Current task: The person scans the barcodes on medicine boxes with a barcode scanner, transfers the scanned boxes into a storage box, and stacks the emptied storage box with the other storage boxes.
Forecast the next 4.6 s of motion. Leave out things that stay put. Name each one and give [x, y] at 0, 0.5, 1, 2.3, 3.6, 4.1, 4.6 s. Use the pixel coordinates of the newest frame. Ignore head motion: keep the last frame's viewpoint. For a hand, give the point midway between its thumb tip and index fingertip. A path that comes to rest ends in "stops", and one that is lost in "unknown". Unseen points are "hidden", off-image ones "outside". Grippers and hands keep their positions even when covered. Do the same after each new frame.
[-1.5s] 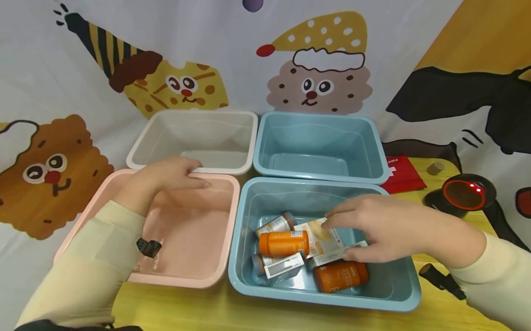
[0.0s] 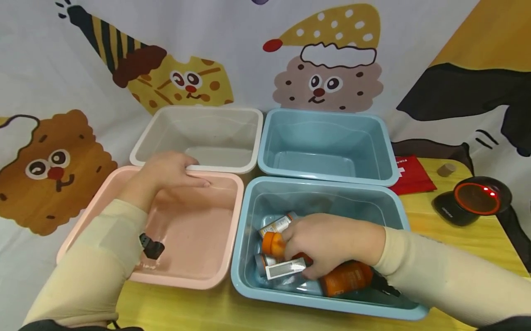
red and white medicine box: [285, 270] [282, 257] [327, 213] hidden hidden [464, 224] [468, 223]
right hand: [301, 272] [293, 247] [351, 215] unknown

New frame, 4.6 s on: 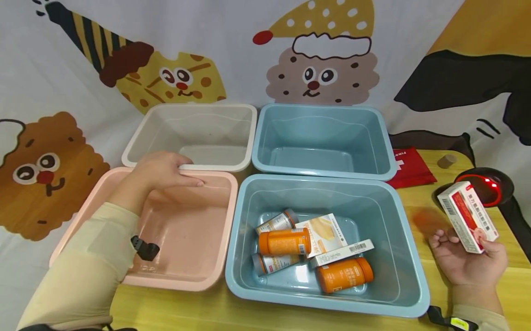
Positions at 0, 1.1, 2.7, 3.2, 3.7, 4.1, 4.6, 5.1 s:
red and white medicine box: [468, 216] [466, 218] [466, 139] [380, 143] [359, 158] [333, 162] [299, 166] [299, 166]
right hand: [475, 223] [475, 223] [479, 139] [396, 139] [360, 159] [363, 160] [356, 175] [348, 221]

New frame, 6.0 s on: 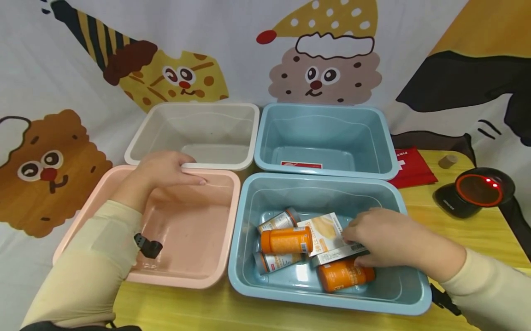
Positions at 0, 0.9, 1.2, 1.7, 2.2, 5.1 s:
green and white medicine box: [339, 255] [333, 255] [332, 253] [331, 255] [361, 241] [469, 203]
right hand: [352, 259] [338, 258] [340, 255] [335, 249] [346, 251] [495, 196]

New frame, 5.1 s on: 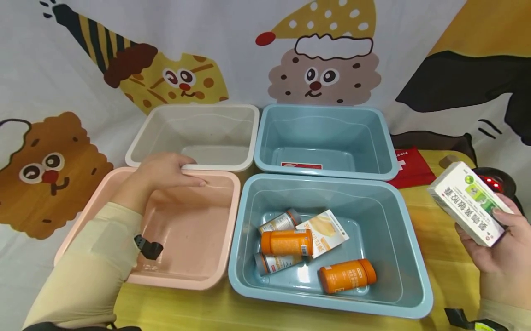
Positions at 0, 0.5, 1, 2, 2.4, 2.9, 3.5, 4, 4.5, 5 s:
green and white medicine box: [470, 203] [443, 163] [398, 139] [341, 155] stops
orange and white bandage box: [324, 233] [324, 233] [324, 233] [324, 233] [324, 233] [324, 233] [324, 233] [315, 238] stops
right hand: [496, 196] [469, 152] [418, 125] [386, 123] [370, 145] [339, 192] [335, 235] [321, 236] [315, 243] [316, 240]

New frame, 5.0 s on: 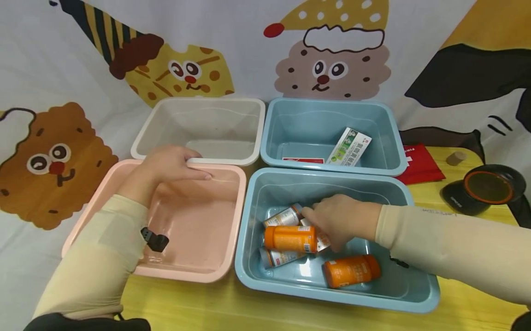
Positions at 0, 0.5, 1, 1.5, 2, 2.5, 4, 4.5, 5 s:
orange and white bandage box: [318, 234] [318, 217] [342, 196] [403, 180] [440, 196] [469, 209] [480, 165] [416, 131] [384, 130]
right hand: [322, 235] [330, 222] [351, 202] [412, 183] unknown

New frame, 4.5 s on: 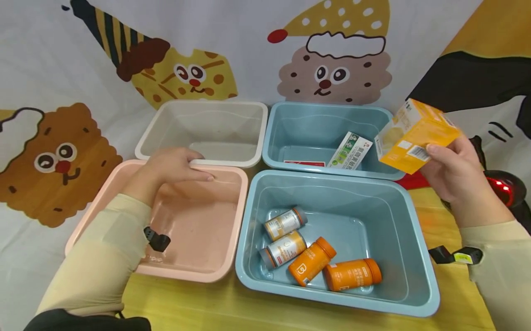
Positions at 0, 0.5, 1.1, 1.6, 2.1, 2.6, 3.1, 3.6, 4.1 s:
orange and white bandage box: [415, 137] [384, 135] [348, 165] stops
right hand: [424, 129] [392, 128] [399, 122] [390, 134] [361, 203] [348, 265] [355, 284] [359, 284] [366, 284]

